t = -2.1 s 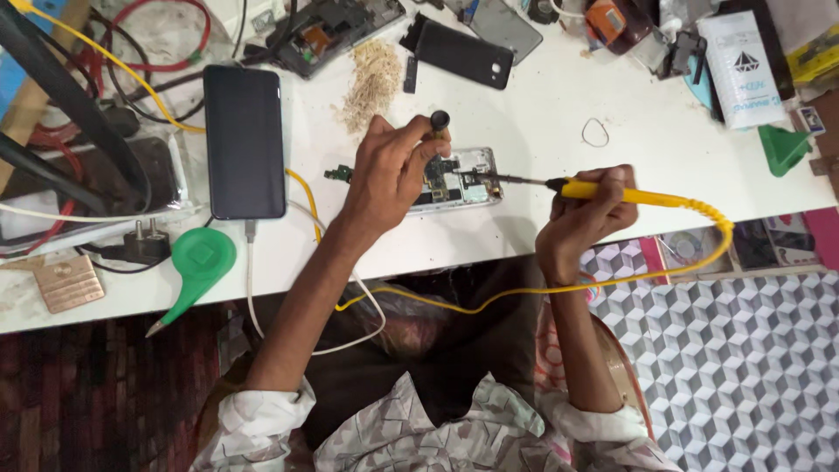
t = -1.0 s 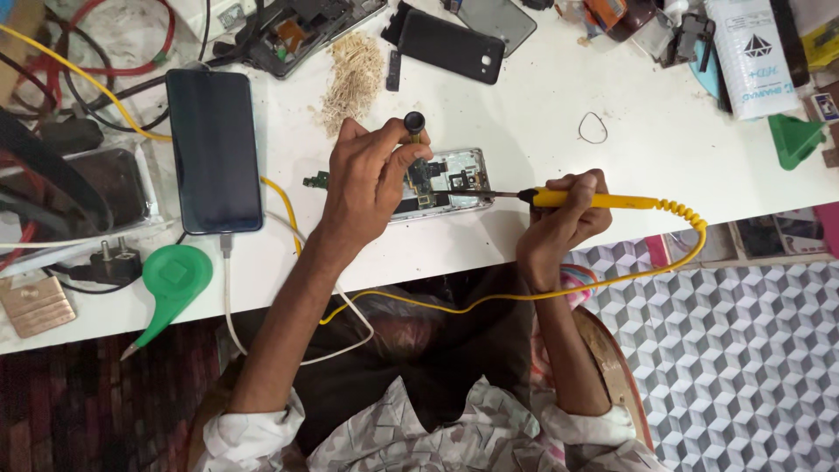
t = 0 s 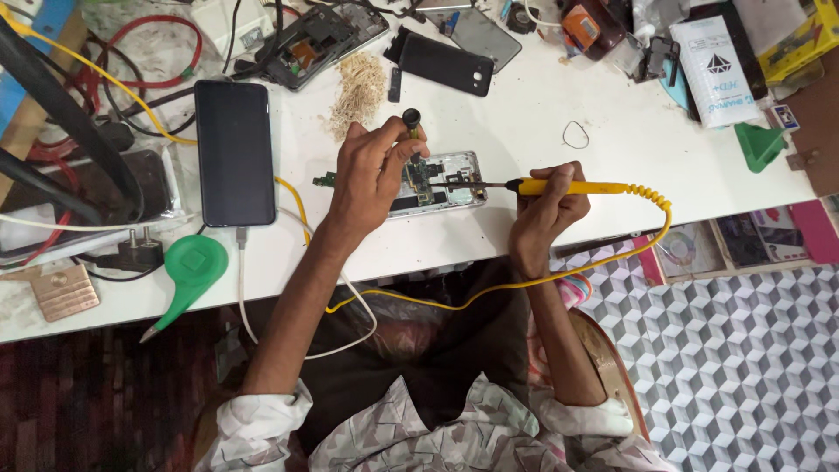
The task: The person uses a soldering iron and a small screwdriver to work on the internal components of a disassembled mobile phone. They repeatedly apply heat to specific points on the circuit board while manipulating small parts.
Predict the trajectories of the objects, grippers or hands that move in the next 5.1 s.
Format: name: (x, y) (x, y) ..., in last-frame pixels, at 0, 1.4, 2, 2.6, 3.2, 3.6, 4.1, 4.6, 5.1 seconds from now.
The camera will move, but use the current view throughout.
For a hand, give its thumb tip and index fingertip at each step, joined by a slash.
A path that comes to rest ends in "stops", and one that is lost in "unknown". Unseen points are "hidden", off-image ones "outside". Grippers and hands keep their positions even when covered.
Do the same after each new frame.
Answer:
yellow soldering iron: (532, 187) (522, 174) (535, 190) (546, 189) (537, 186) stops
left hand: (415, 138)/(419, 140) (423, 144)/(418, 151) (419, 144)/(423, 152) (418, 149)/(416, 156) (420, 151)/(420, 153) (417, 150)/(420, 150) (415, 148)/(417, 152) (413, 144)/(410, 156) (418, 146)/(414, 159)
right hand: (571, 166)/(536, 184) (509, 147)/(505, 180) (562, 165)/(531, 183) (583, 171)/(546, 184) (574, 165)/(540, 180) stops

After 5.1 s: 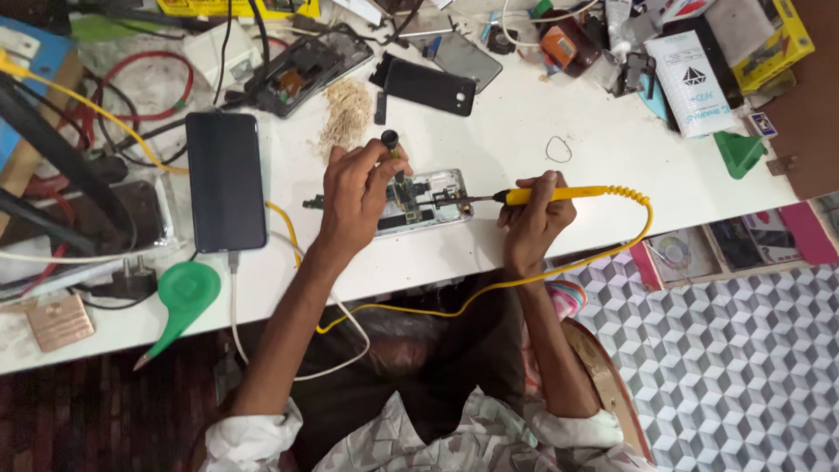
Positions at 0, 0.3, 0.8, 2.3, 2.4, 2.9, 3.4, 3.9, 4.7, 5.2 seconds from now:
yellow soldering iron: (519, 197) (516, 196) (520, 196) (517, 201) (518, 199) (515, 198) (512, 200) (512, 199) (502, 194) (466, 182)
right hand: (553, 173)/(520, 190) (551, 173)/(519, 191) (556, 174)/(524, 191) (554, 178)/(524, 196) (555, 180)/(524, 194) (551, 177)/(522, 193) (545, 178)/(518, 196) (545, 176)/(518, 194) (529, 164)/(507, 187) (461, 153)/(467, 188)

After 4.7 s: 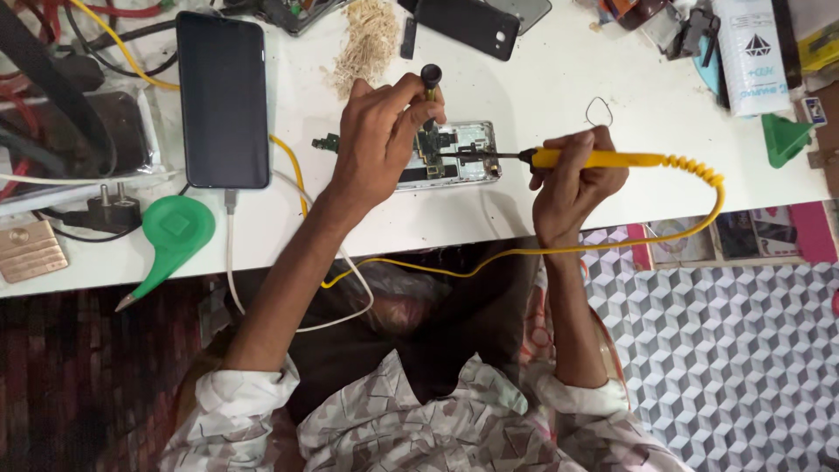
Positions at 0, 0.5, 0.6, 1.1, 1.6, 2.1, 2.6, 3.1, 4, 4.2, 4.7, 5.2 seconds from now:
yellow soldering iron: (547, 159) (519, 141) (513, 133) (531, 159) (565, 179) (585, 192) (588, 190) (551, 188) stops
small black and yellow-green screwdriver: (430, 94) (426, 94) (426, 92) (427, 94) (426, 96) (433, 109) (422, 106) (425, 110) (425, 96) (437, 107) (424, 111) (420, 109)
left hand: (437, 103)/(433, 113) (431, 101)/(429, 110) (430, 100)/(429, 108) (429, 98)/(430, 105) (427, 103)/(429, 112) (435, 113)/(436, 117) (430, 113)/(428, 118) (430, 121)/(424, 65) (429, 112)/(432, 51) (427, 117)/(446, 61) (422, 121)/(427, 69) (424, 122)/(424, 66)
right hand: (588, 129)/(553, 152) (520, 105)/(518, 148) (508, 102)/(503, 145) (558, 124)/(538, 146) (611, 180)/(563, 172) (598, 197)/(591, 180) (625, 175)/(591, 188) (583, 169)/(548, 179) (579, 166)/(537, 179) stops

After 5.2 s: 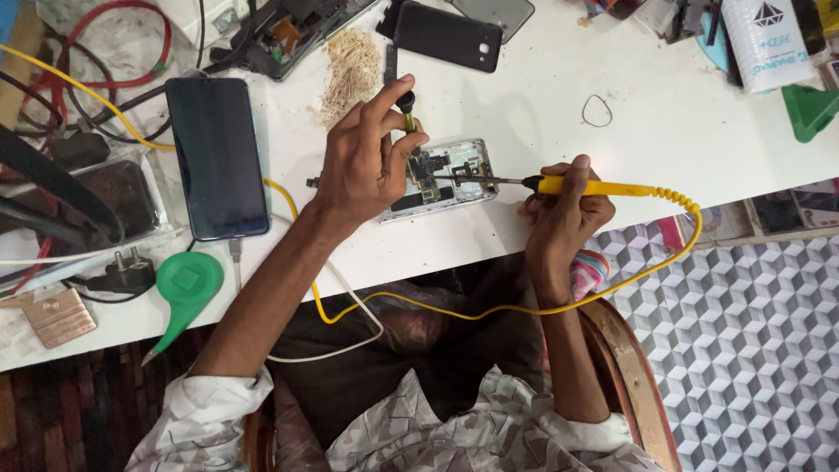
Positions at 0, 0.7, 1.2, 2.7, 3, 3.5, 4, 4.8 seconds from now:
yellow soldering iron: (552, 185) (548, 187) (542, 188) (576, 207) (562, 174) (543, 169) (539, 165) (530, 169)
left hand: (417, 133)/(405, 79) (413, 133)/(407, 82) (412, 128)/(403, 74) (411, 130)/(416, 73) (411, 129)/(413, 75) (422, 130)/(425, 81) (420, 128)/(416, 74) (406, 124)/(408, 69)
right hand: (587, 161)/(546, 178) (579, 163)/(546, 181) (574, 158)/(541, 182) (590, 206)/(588, 198) (577, 163)/(568, 168) (551, 155)/(542, 160) (548, 151)/(537, 158) (536, 152)/(532, 162)

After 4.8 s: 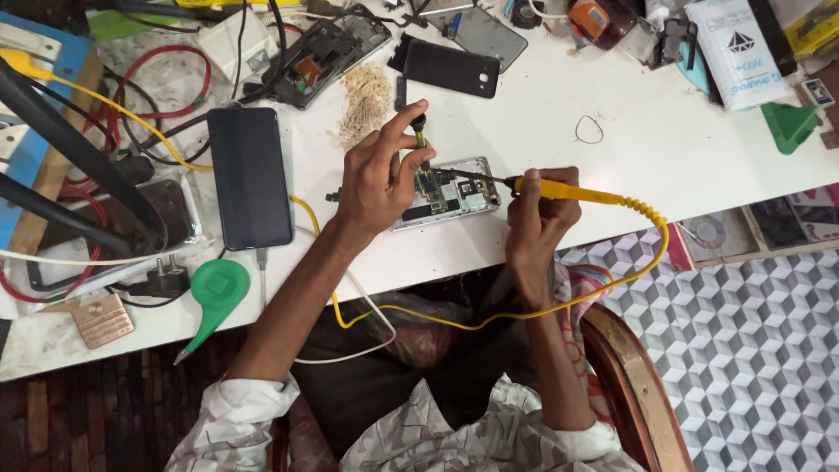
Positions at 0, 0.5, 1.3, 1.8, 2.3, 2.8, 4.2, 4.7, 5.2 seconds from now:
yellow soldering iron: (531, 186) (509, 164) (536, 190) (531, 192) (530, 193) (528, 193) (534, 193) (524, 178) (518, 158)
right hand: (535, 170)/(532, 180) (490, 147)/(497, 166) (547, 179)/(541, 188) (543, 176)/(534, 185) (540, 178)/(533, 187) (540, 177)/(531, 185) (551, 177)/(536, 187) (534, 154)/(529, 173) (521, 132)/(516, 150)

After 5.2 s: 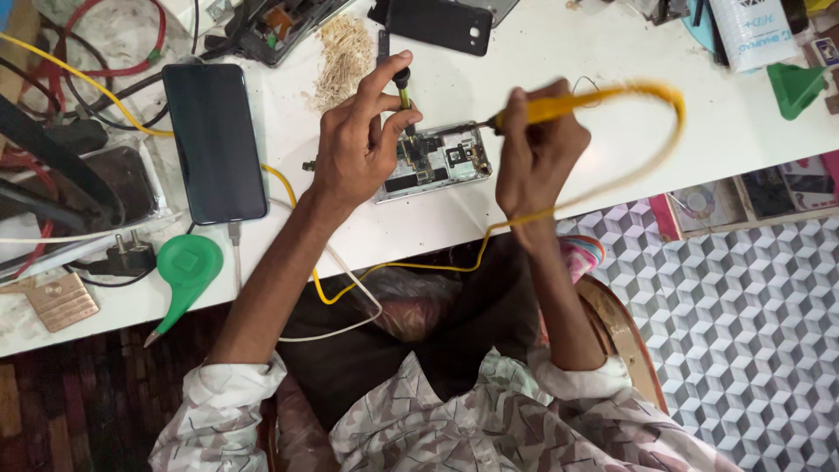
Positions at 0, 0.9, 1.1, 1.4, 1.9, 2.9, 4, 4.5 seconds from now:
yellow soldering iron: (515, 117) (538, 188) (538, 185) (535, 188) (535, 198) (538, 200) (537, 192) (531, 197)
right hand: (520, 86)/(514, 108) (555, 171)/(546, 184) (557, 171)/(541, 181) (555, 170)/(538, 181) (553, 181)/(537, 190) (553, 184)/(538, 191) (562, 180)/(538, 187) (556, 183)/(535, 188)

